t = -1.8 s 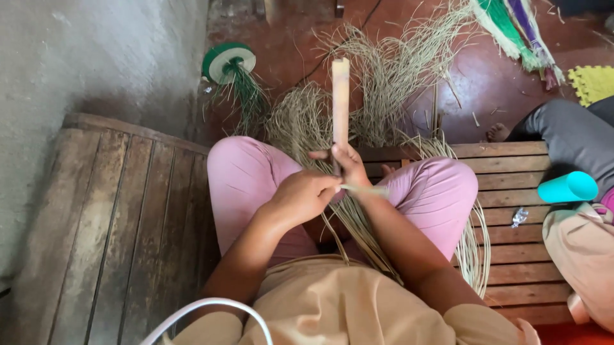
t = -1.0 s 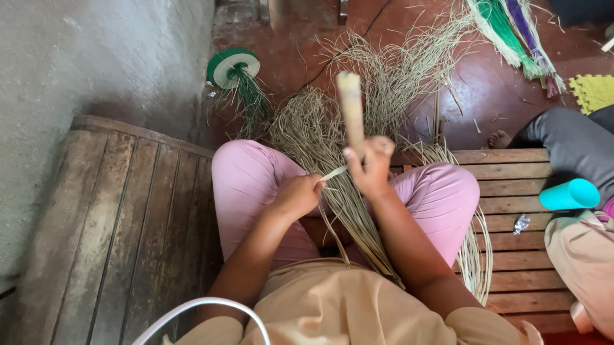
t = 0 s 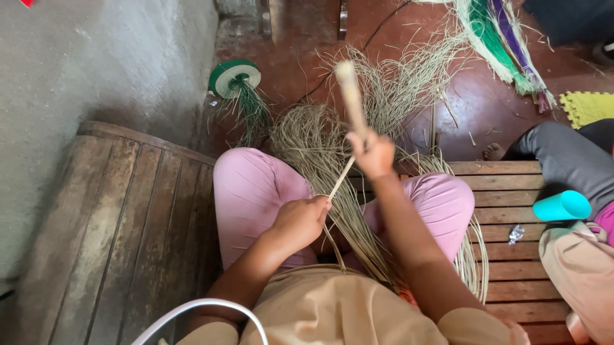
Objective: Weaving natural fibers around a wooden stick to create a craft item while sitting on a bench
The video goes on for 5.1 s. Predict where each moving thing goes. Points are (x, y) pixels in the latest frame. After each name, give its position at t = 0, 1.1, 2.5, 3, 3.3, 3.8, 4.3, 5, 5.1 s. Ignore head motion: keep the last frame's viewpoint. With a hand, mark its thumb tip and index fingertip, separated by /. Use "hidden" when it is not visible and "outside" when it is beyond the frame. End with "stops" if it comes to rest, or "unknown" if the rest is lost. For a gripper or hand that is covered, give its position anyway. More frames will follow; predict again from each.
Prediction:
pale bamboo stick: (353, 107) (308, 153) (384, 97) (318, 136) (331, 123) (330, 127) (320, 134) (335, 126) (315, 143)
flat pale fiber strip: (342, 176) (323, 194) (336, 172) (331, 188) (333, 188) (326, 182) (330, 184) (325, 182) (324, 188)
left hand: (329, 209)/(327, 207) (325, 197)/(320, 197) (314, 200)/(311, 203) (330, 193)/(326, 195) (326, 212)/(324, 211) (321, 191)/(316, 194) (328, 194)/(324, 197) (316, 197)/(313, 199) (322, 192)/(318, 194)
right hand: (345, 138)/(362, 135) (316, 178)/(323, 186) (367, 125)/(376, 131) (318, 165)/(331, 159) (326, 153)/(342, 153) (323, 162)/(330, 164) (319, 161)/(334, 158) (328, 160)/(338, 162) (319, 171)/(328, 173)

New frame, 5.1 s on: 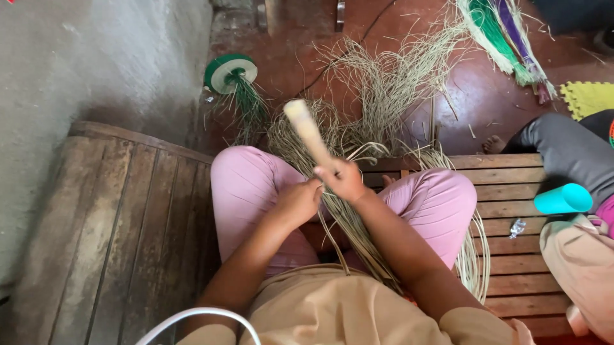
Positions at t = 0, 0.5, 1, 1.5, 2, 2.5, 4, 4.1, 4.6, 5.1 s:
pale bamboo stick: (313, 140) (340, 115) (346, 113) (304, 145) (335, 115) (369, 92) (317, 101) (331, 97) (323, 99) (348, 105)
flat pale fiber strip: (322, 186) (337, 187) (332, 180) (319, 185) (331, 187) (337, 183) (328, 171) (326, 161) (326, 161) (320, 164)
left hand: (321, 190)/(317, 191) (329, 214)/(324, 217) (323, 201)/(321, 203) (322, 190)/(319, 190) (318, 218)/(320, 215) (305, 231)/(311, 224) (320, 176)/(306, 151) (320, 174)/(311, 135) (325, 170)/(321, 151) (312, 173)/(312, 174)
right hand: (317, 168)/(326, 170) (332, 145)/(347, 144) (334, 143)/(345, 145) (309, 169)/(325, 168) (331, 146)/(346, 144) (357, 121)/(373, 124) (327, 138)/(341, 136) (331, 136)/(347, 134) (323, 140)/(331, 134) (336, 146)/(340, 142)

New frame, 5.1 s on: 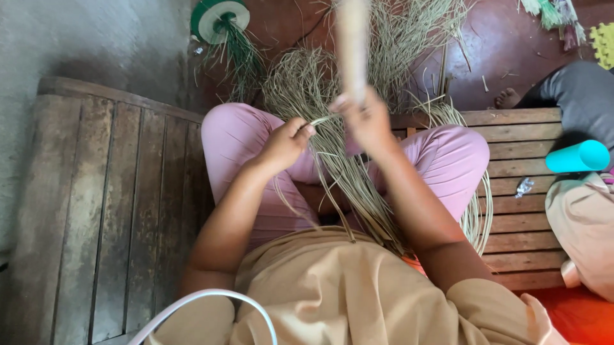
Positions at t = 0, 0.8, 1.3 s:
pale bamboo stick: (353, 50) (340, 57) (309, 71)
flat pale fiber strip: (321, 121) (329, 130) (318, 146)
left hand: (313, 131)/(312, 131) (304, 161)/(303, 167) (310, 154)/(308, 159)
right hand: (339, 99)/(344, 95) (345, 80)/(361, 80) (320, 104)/(318, 104)

